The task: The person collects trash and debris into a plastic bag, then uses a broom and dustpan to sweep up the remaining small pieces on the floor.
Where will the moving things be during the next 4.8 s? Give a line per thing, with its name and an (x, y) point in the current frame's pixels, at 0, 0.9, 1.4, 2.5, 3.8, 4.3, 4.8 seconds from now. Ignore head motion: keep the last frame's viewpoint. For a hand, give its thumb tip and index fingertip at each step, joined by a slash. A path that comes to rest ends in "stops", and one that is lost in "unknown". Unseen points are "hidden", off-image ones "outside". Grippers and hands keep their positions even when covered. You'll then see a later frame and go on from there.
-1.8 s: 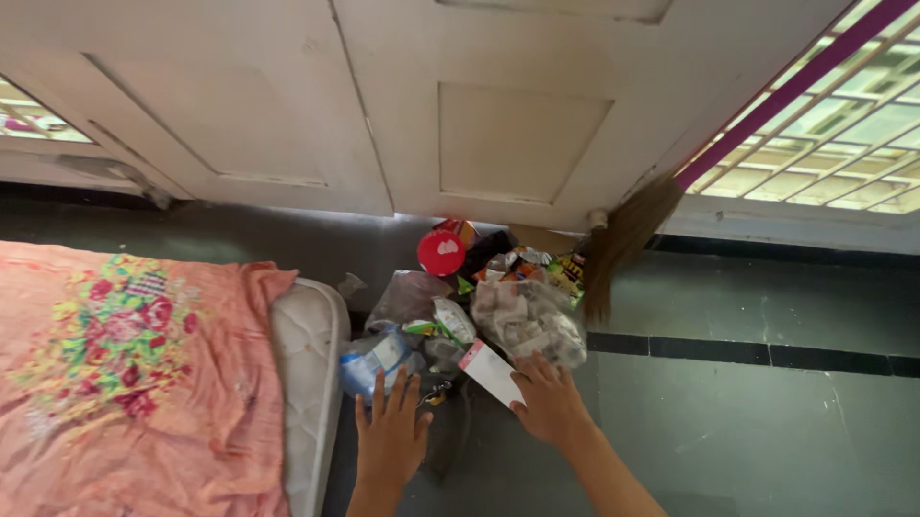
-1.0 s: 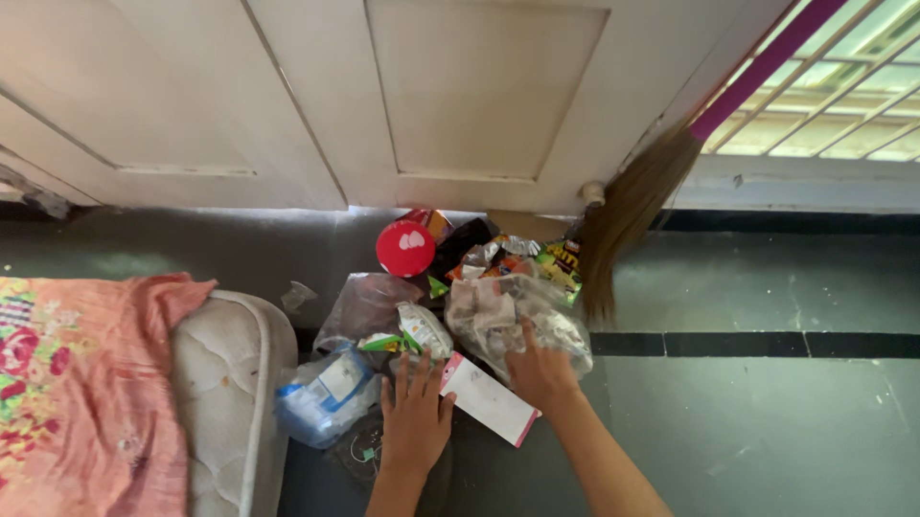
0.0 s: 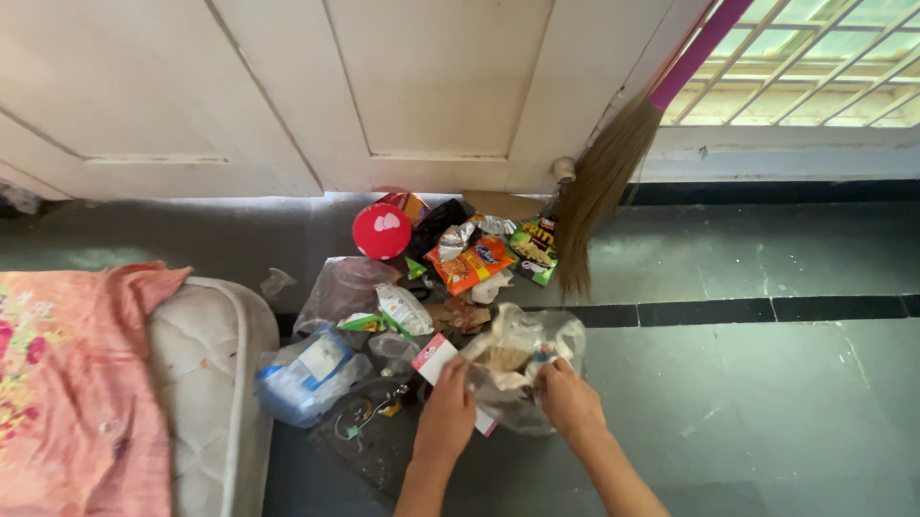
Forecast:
clear plastic carrier bag: (520, 365) (341, 319) (10, 344) hidden hidden hidden hidden
left hand: (468, 390)/(465, 364) (297, 404)/(330, 389) (1, 309)/(76, 294) unknown
right hand: (544, 395)/(544, 381) (350, 403)/(349, 385) outside outside unknown

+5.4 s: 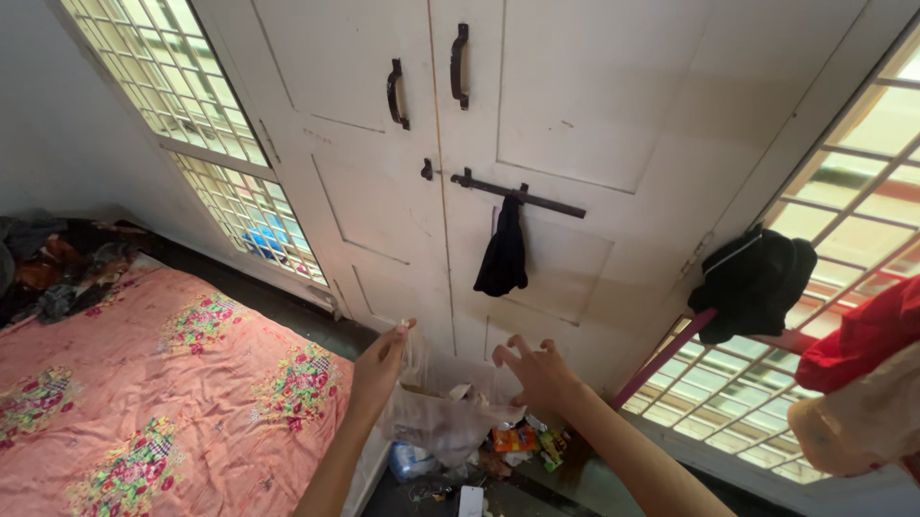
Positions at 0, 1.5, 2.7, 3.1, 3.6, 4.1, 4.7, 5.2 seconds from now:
clear plastic carrier bag: (446, 419) (452, 402) (424, 439) (427, 450) (410, 455) (382, 495) (403, 462) (408, 455)
red balloon: (467, 403) (467, 403) (467, 403) (478, 424) (461, 404) (433, 374) stops
bunch of blue and clear plastic wrappers: (413, 460) (413, 460) (413, 460) (413, 460) (413, 460) (440, 456) (463, 464) (468, 474)
left hand: (402, 328)/(410, 322) (415, 387)/(411, 380) (407, 472)/(382, 461) (401, 479)/(378, 470) (390, 494)/(365, 481) outside/(327, 513) (363, 482)/(360, 469) (378, 472)/(377, 460)
right hand: (522, 405)/(496, 357) (499, 377)/(481, 354) (489, 446)/(478, 415) (494, 442)/(483, 414) (462, 415)/(481, 394) (422, 503)/(410, 471) (459, 472)/(451, 457) (465, 515)/(472, 490)

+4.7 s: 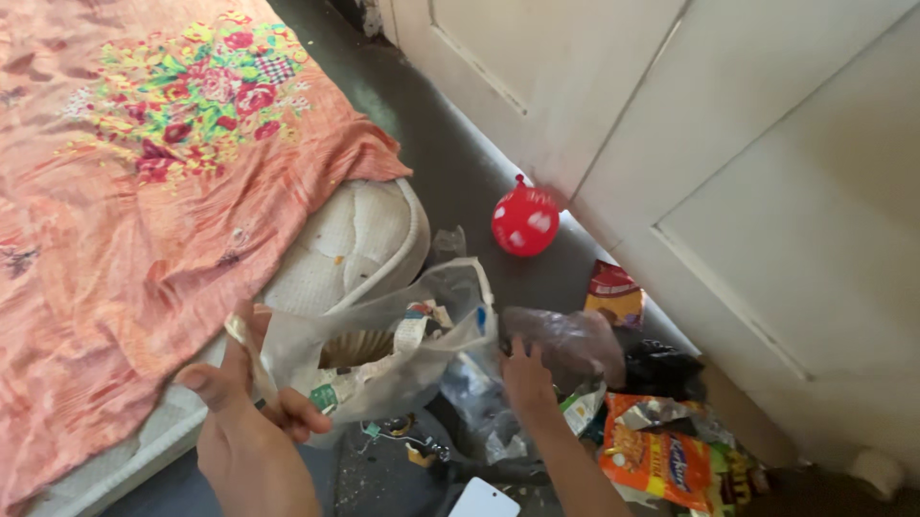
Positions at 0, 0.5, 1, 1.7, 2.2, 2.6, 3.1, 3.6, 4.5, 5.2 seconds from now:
clear plastic carrier bag: (377, 352) (401, 342) (442, 347) hidden hidden hidden hidden hidden hidden hidden
bunch of blue and clear plastic wrappers: (517, 381) (521, 406) (631, 362) hidden hidden hidden hidden hidden hidden hidden
left hand: (174, 370)/(248, 308) (258, 357)/(306, 307) (308, 354)/(372, 302) unknown
right hand: (502, 385)/(499, 353) (483, 468)/(512, 425) (597, 370)/(616, 345) (868, 236)/(856, 227) outside unknown

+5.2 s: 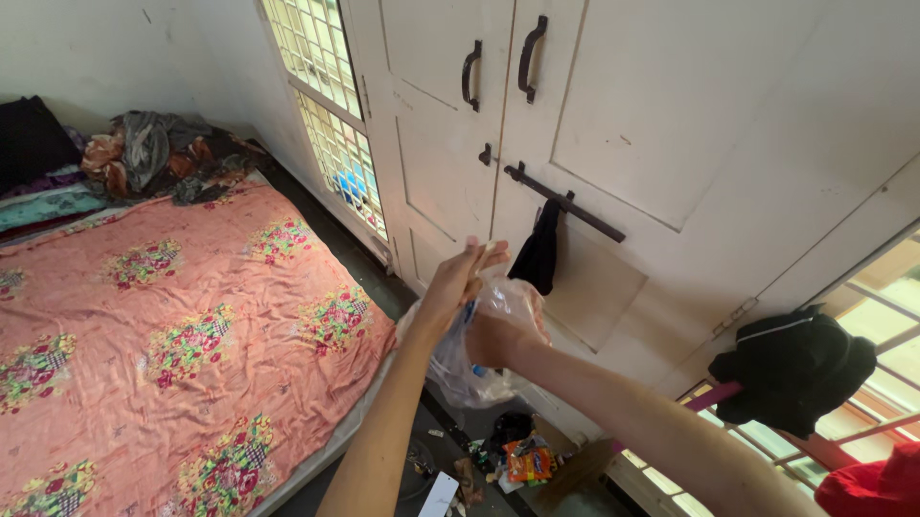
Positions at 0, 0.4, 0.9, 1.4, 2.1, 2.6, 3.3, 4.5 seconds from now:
clear plastic carrier bag: (477, 352) (475, 381) (484, 361) (497, 365) (481, 334) (459, 336) (417, 367) (418, 366)
bunch of blue and clear plastic wrappers: (496, 327) (490, 374) (499, 331) (515, 335) (498, 309) (485, 300) (428, 357) (406, 357)
left hand: (472, 236)/(503, 247) (531, 287)/(533, 270) (502, 254)/(508, 246) (541, 309)/(528, 241) (496, 267)/(475, 218) (463, 228)/(470, 238) (464, 255)/(474, 282) (440, 239)/(459, 262)
right hand: (483, 340)/(484, 333) (456, 361)/(452, 358) (479, 359)/(478, 354) (482, 352)/(463, 332) (517, 334)/(506, 336) (517, 295)/(518, 271) (446, 324)/(457, 329) (453, 359)/(453, 348)

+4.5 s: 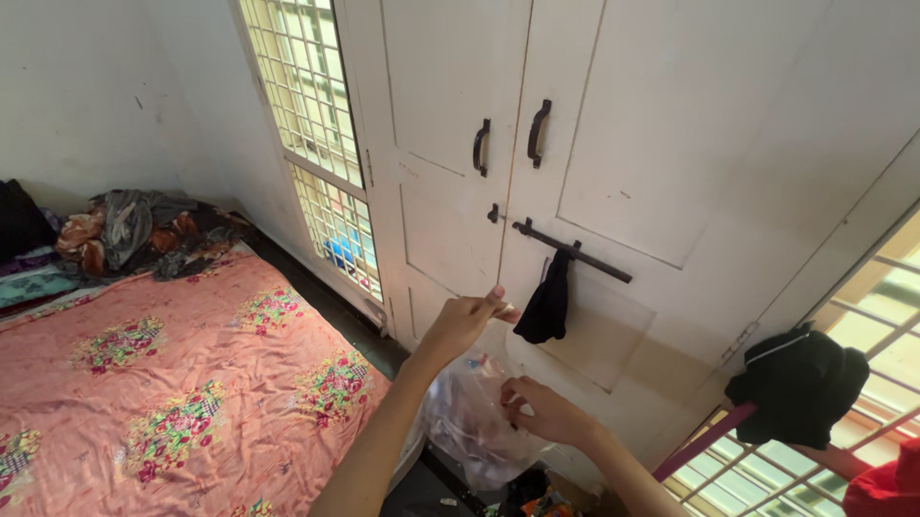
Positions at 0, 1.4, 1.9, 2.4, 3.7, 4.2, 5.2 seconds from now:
clear plastic carrier bag: (479, 424) (539, 429) (506, 407) (477, 449) (539, 472) (528, 488) (498, 508)
bunch of blue and clear plastic wrappers: (471, 414) (526, 424) (488, 410) (467, 449) (530, 484) (523, 494) (494, 506)
left hand: (500, 290)/(510, 313) (501, 312)/(500, 325) (484, 322)/(478, 324) (466, 348)/(477, 351) (495, 411)/(492, 399) (496, 459)/(495, 445) (475, 508)/(468, 489)
right hand: (508, 415)/(505, 403) (629, 409)/(625, 402) (590, 393)/(587, 357) (513, 403)/(499, 394) (615, 465)/(606, 398) outside/(599, 467) outside

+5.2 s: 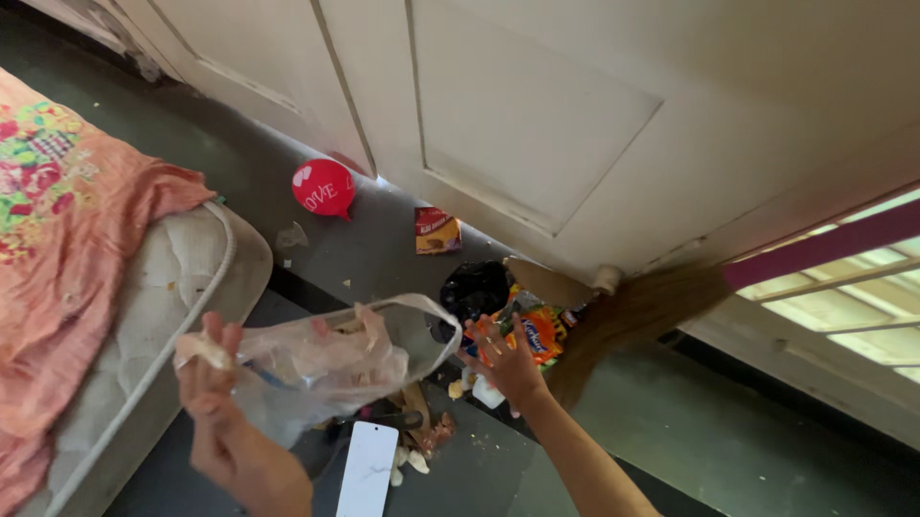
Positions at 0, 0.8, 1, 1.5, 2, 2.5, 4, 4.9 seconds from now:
clear plastic carrier bag: (319, 366) (310, 362) (306, 357) (191, 442) hidden hidden hidden hidden
bunch of blue and clear plastic wrappers: (305, 366) (296, 364) (287, 361) (158, 448) hidden hidden hidden hidden
bunch of orange snack packet, black plastic and tissue: (510, 319) (478, 345) (463, 365) hidden hidden hidden hidden hidden
left hand: (207, 402)/(220, 336) (176, 403)/(210, 351) (148, 384)/(221, 364) outside/(47, 384) unknown
right hand: (513, 417)/(455, 348) (481, 361)/(467, 337) (483, 356)/(473, 329) (513, 149)/(549, 115) unknown

